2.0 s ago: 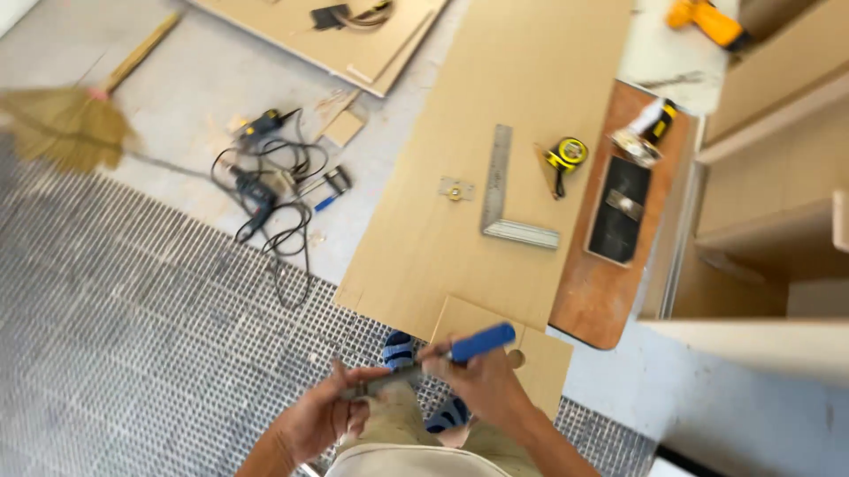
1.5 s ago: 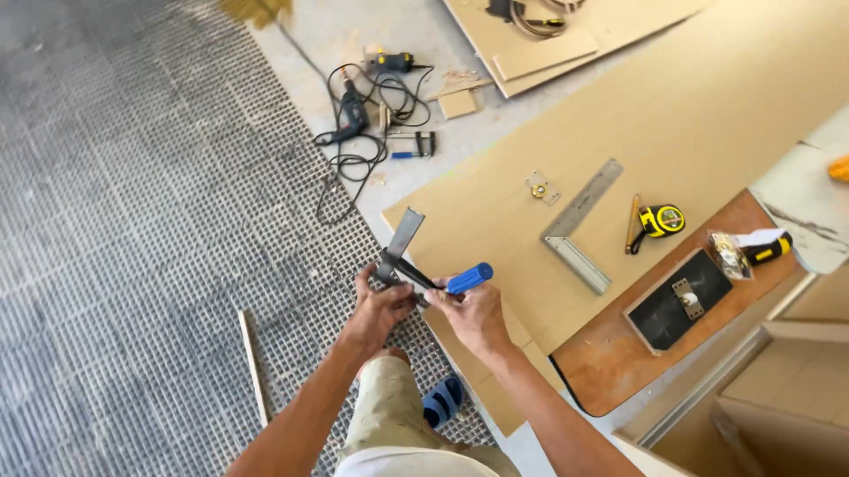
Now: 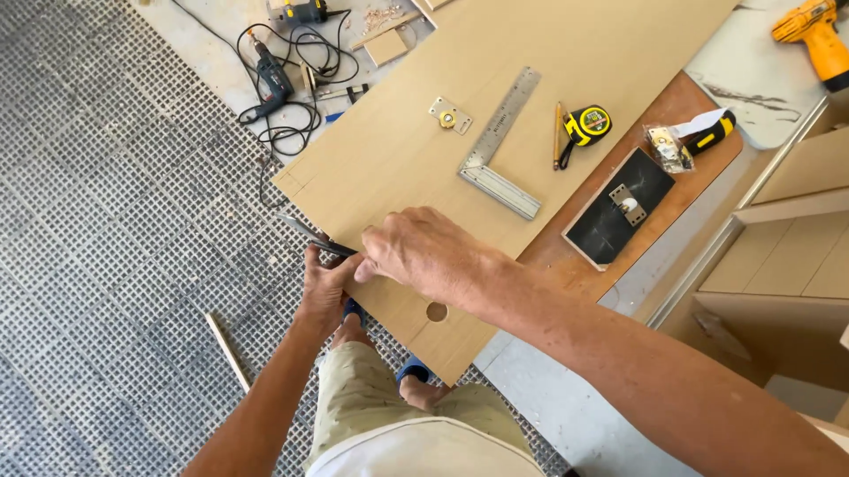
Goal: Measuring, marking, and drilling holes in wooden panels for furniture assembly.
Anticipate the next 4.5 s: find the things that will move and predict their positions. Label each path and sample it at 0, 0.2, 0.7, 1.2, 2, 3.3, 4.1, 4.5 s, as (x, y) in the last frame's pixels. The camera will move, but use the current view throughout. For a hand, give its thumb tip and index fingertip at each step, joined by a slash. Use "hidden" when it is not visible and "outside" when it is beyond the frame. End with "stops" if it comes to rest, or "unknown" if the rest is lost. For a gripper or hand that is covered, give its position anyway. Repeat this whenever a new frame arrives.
F-clamp with blue handle: (337, 248) (341, 247) (341, 247) (345, 246) (345, 246) (345, 246) (343, 254) (351, 268)
small wooden template with round hole: (427, 314) (428, 316) (420, 312) (414, 297) (415, 299) (417, 300) (438, 283) (438, 283)
left hand: (361, 258)/(335, 240) (362, 258)/(337, 234) (363, 257)/(352, 242) (365, 253)/(355, 249) (359, 269)/(355, 259) (357, 266)/(355, 259) (370, 272)/(354, 258) (369, 281)/(352, 268)
right hand: (367, 271)/(390, 255) (398, 273)/(384, 249) (382, 284)/(399, 254) (421, 358)/(463, 275) (466, 310)/(493, 280) (467, 303)/(469, 290) (371, 270)/(379, 268) (373, 267)/(406, 270)

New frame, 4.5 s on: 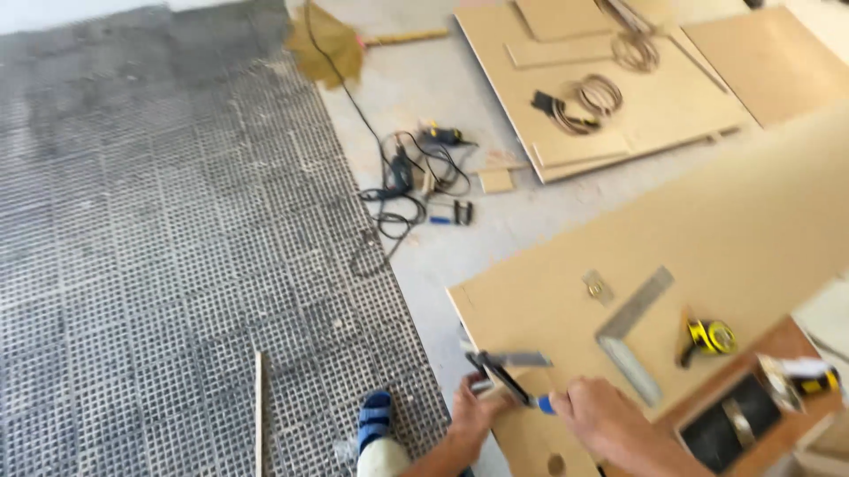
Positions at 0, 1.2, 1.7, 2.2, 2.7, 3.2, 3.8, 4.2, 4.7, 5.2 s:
F-clamp with blue handle: (508, 382) hidden hidden (562, 354) stops
F-clamp with blue handle: (452, 212) (452, 212) (465, 230) (484, 164) (531, 241) outside outside outside (690, 463) (701, 468)
right hand: (555, 396)/(581, 410) (436, 253)/(445, 247) (461, 242)/(465, 251) (480, 183)/(483, 182) (498, 316)/(505, 321) outside outside outside (705, 457)/(720, 457) (726, 447)/(706, 445)

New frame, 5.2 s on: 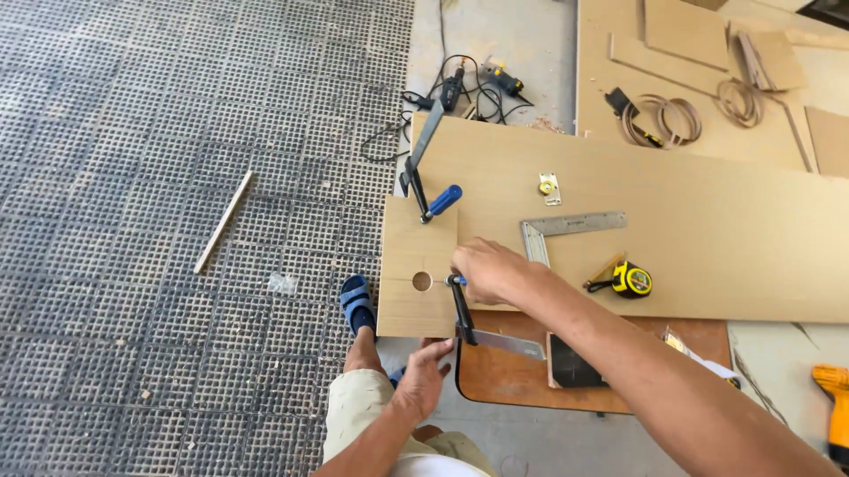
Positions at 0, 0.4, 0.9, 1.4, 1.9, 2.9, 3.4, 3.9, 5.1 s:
F-clamp with blue handle: (463, 313) (465, 309) (467, 304) (460, 301) (462, 300) (463, 294) (462, 295) (464, 293) (461, 308)
left hand: (448, 343)/(448, 323) (477, 322)/(467, 321) (474, 319)/(464, 318) (469, 318)/(465, 319) (468, 317)/(462, 314) (471, 313)/(461, 313) (464, 310)/(448, 307) (456, 318)/(445, 318) (403, 269)/(398, 269)
right hand: (478, 280)/(468, 279) (470, 274)/(462, 269) (467, 272)/(477, 266) (471, 277)/(481, 263) (460, 270)/(490, 268) (477, 263)/(472, 252) (455, 272)/(474, 247) (465, 258)/(473, 230) (463, 292)/(457, 283)

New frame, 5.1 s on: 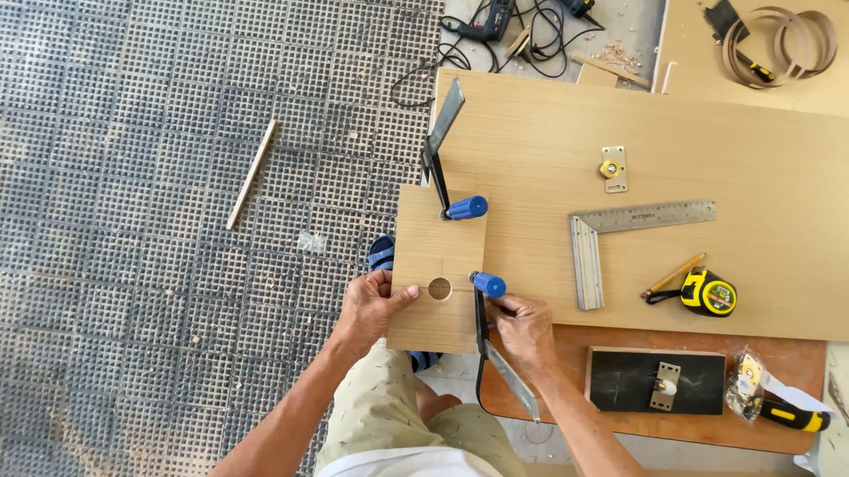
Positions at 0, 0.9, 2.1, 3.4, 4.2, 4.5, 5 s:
F-clamp with blue handle: (439, 179) (439, 179) (439, 179) (439, 179) (467, 194) (449, 190) (449, 190)
F-clamp with blue handle: (483, 326) (476, 333) (474, 339) (468, 311) (499, 296) (487, 300) (489, 344)
left hand: (416, 288)/(411, 283) (471, 348)/(481, 359) (482, 353)/(485, 356) (452, 346)/(460, 347) (438, 163)/(473, 147) (419, 160)/(463, 138) (358, 183)/(378, 183)
right hand: (487, 307)/(480, 296) (458, 290)/(496, 291) (474, 314)/(486, 306) (471, 278)/(497, 285) (514, 344)/(515, 342) (491, 339)/(486, 341) (505, 348)/(539, 365)

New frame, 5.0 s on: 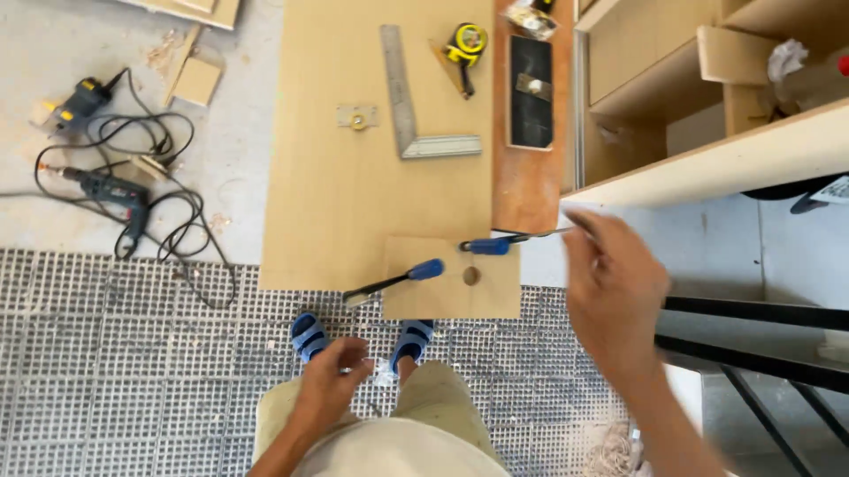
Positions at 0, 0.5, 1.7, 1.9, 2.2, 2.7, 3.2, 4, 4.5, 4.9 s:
F-clamp with blue handle: (511, 240) (511, 240) (511, 240) (511, 240) (511, 240) (466, 247) (487, 244) (463, 222) (457, 229) (463, 222)
left hand: (376, 371)/(369, 350) (409, 305)/(405, 305) (412, 299)/(409, 302) (412, 296)/(407, 302) (410, 301)/(403, 304) (473, 347)/(464, 341) (501, 261)/(499, 259) (482, 248)/(478, 241) (481, 251)/(476, 250) (496, 243)/(488, 245)
right hand: (543, 254)/(553, 227) (521, 289)/(505, 288) (514, 286)/(501, 286) (515, 284)/(501, 284) (531, 276)/(532, 261) (481, 253)/(489, 247) (470, 264)/(451, 251) (460, 230)/(465, 223) (466, 246)/(458, 244) (472, 229)/(469, 232)

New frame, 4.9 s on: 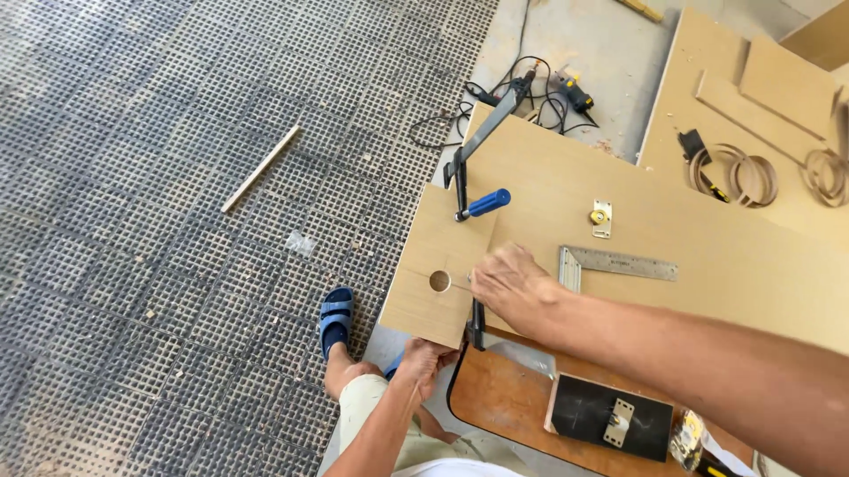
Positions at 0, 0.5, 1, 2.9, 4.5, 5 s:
F-clamp with blue handle: (478, 325) (483, 334) (484, 348) (484, 348) hidden hidden
small wooden template with round hole: (436, 266) (436, 266) (436, 266) (466, 314) hidden hidden
left hand: (458, 341)/(456, 333) (463, 350)/(453, 333) (463, 303)/(457, 303) (440, 311)/(456, 313) unknown
right hand: (505, 286)/(502, 283) (486, 295)/(495, 262) (492, 204)/(507, 186) (605, 424)/(612, 414) outside outside

